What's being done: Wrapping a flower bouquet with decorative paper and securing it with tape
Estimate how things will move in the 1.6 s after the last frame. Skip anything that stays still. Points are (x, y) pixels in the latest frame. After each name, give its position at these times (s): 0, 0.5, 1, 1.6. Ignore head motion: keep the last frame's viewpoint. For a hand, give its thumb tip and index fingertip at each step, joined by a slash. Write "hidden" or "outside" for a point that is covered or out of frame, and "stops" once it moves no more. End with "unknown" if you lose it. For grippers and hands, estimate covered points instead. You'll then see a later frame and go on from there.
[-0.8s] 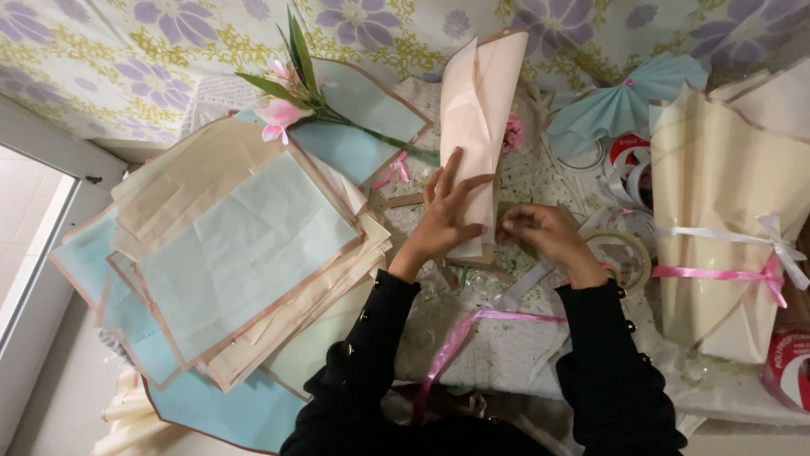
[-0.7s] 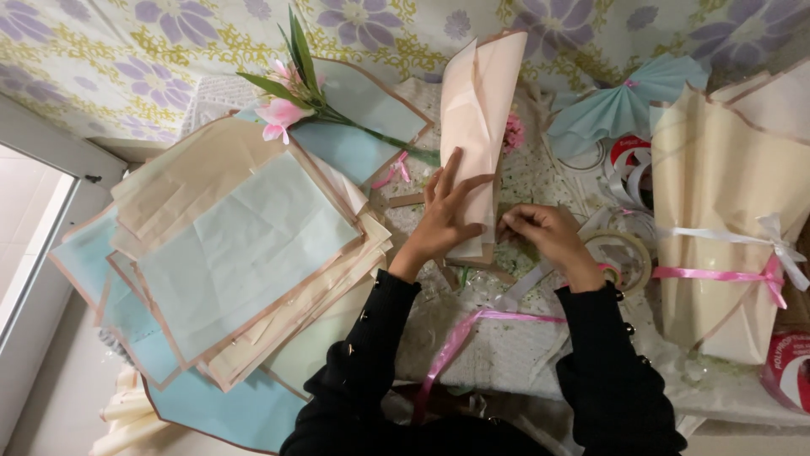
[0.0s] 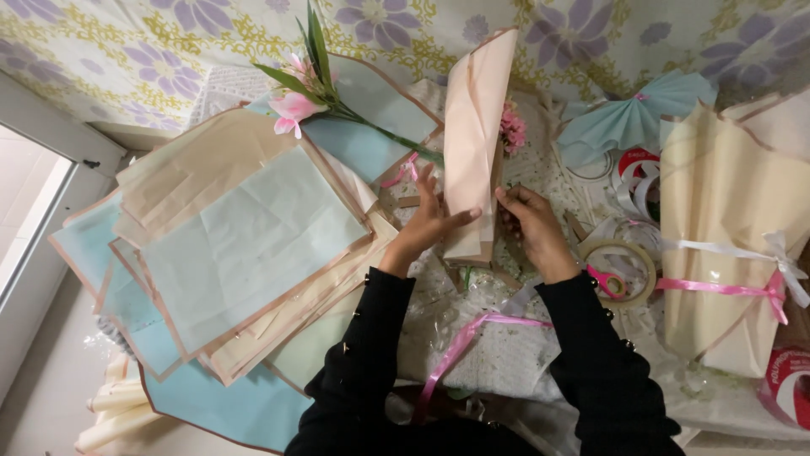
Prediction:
flower bouquet in peach wrapping paper: (478, 147) (488, 133) (473, 136) (457, 146)
left hand: (477, 212)/(431, 161) (469, 217)/(435, 151) (373, 95)/(415, 69) (351, 19)/(389, 9)
right hand: (497, 187)/(503, 206) (529, 175)/(546, 172) (468, 251)/(499, 175) (478, 257)/(473, 206)

